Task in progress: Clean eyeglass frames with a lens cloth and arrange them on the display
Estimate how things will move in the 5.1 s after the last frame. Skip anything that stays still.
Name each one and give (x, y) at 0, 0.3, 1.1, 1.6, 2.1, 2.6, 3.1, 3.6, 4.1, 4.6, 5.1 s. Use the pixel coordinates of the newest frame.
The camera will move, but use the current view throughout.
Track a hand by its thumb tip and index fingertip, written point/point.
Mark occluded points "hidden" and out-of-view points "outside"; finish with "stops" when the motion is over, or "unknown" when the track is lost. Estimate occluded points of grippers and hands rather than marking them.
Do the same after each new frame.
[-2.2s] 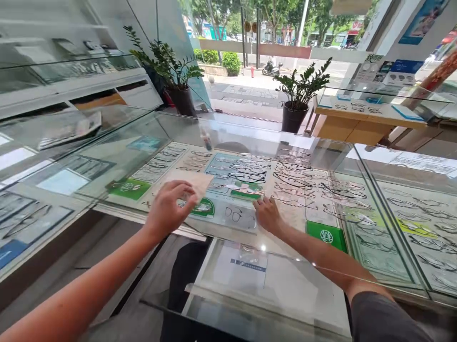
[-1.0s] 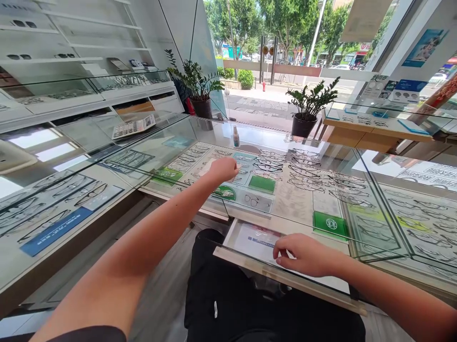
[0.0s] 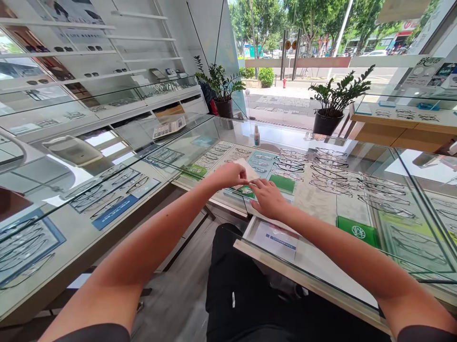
left hand: (248, 182)/(243, 182) (245, 183)/(242, 184) (242, 179)/(239, 182) (243, 179)/(240, 182) (241, 174)/(243, 173) (235, 191)/(234, 187) (241, 188)/(243, 186) (240, 186)/(240, 185) (236, 188)/(236, 190) (240, 198)/(240, 185) (236, 194)/(234, 178)
right hand: (251, 200)/(248, 186) (250, 200)/(248, 186) (238, 205)/(236, 187) (237, 204)/(236, 188) (237, 205)/(236, 187) (238, 206)/(236, 188) (242, 208)/(241, 189) (251, 199)/(255, 182) (248, 203)/(249, 182) (251, 200)/(252, 184) (252, 200)/(253, 184)

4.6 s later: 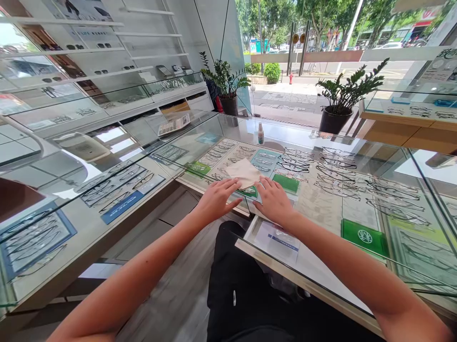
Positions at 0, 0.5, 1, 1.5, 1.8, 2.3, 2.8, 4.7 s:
dark thin-rimmed eyeglasses: (392, 184) (392, 184) (392, 184) (392, 184) (392, 184) (388, 182) (384, 232) hidden
left hand: (242, 199)/(243, 185) (238, 194)/(236, 178) (239, 178)/(238, 166) (230, 168)/(231, 158) (233, 169)/(232, 157) stops
right hand: (253, 201)/(255, 184) (254, 200)/(256, 184) (254, 201)/(256, 183) (398, 172)/(394, 175) (395, 188)/(394, 188) (395, 183)/(391, 185) (397, 242)/(394, 242) unknown

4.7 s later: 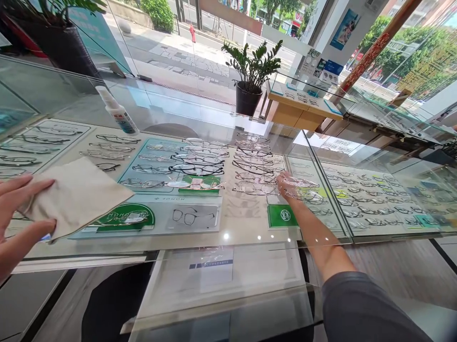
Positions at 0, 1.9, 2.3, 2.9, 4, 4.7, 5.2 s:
thin metal eyeglasses: (298, 183) (303, 184) (305, 183) (273, 247) (279, 200) stops
pale thin-rimmed eyeglasses: (307, 196) (307, 196) (307, 196) (307, 196) (307, 196) (310, 201) (298, 224)

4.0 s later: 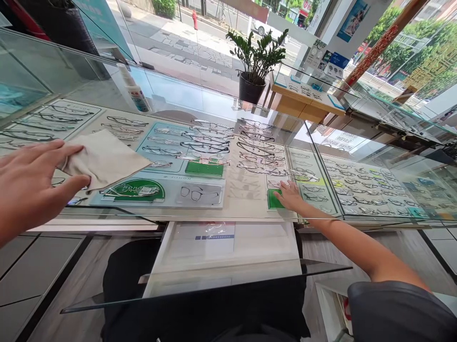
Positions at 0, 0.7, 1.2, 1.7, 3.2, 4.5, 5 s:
pale thin-rimmed eyeglasses: (304, 176) (305, 179) (292, 196) (285, 205) (283, 198) stops
right hand: (273, 192)/(279, 186) (304, 194)/(299, 194) (315, 215)/(299, 205) (281, 231)/(281, 211) (322, 164)/(326, 159) (321, 162)/(324, 156) (321, 162)/(323, 156)

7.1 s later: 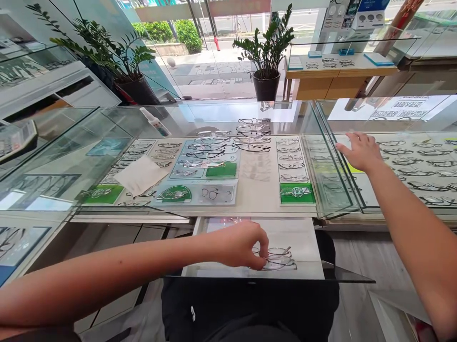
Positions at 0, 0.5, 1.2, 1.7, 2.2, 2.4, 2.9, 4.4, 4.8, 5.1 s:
bunch of pinkish wire eyeglasses: (276, 258) (262, 187) (263, 190) (263, 192) (263, 190) (262, 189) (262, 185) (263, 185) (262, 186) (257, 187)
left hand: (261, 265)/(261, 265) (257, 191)/(257, 193) (258, 195)/(257, 196) (259, 199)/(257, 196) (258, 192)/(257, 194) (259, 194)/(258, 193) (261, 190)/(260, 187) (261, 195)/(258, 194) (257, 193)/(257, 195) (259, 214)/(260, 211)

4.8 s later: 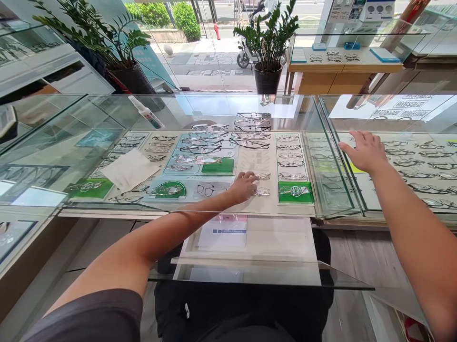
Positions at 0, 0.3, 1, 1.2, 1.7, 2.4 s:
bunch of black-rimmed eyeglasses: (251, 142) (251, 142) (251, 142) (256, 143) (257, 181) (263, 215)
left hand: (255, 190)/(254, 193) (256, 213)/(257, 209) (248, 144)/(246, 143) (250, 145)/(248, 146) (251, 181)/(245, 184) (252, 212)/(253, 216)

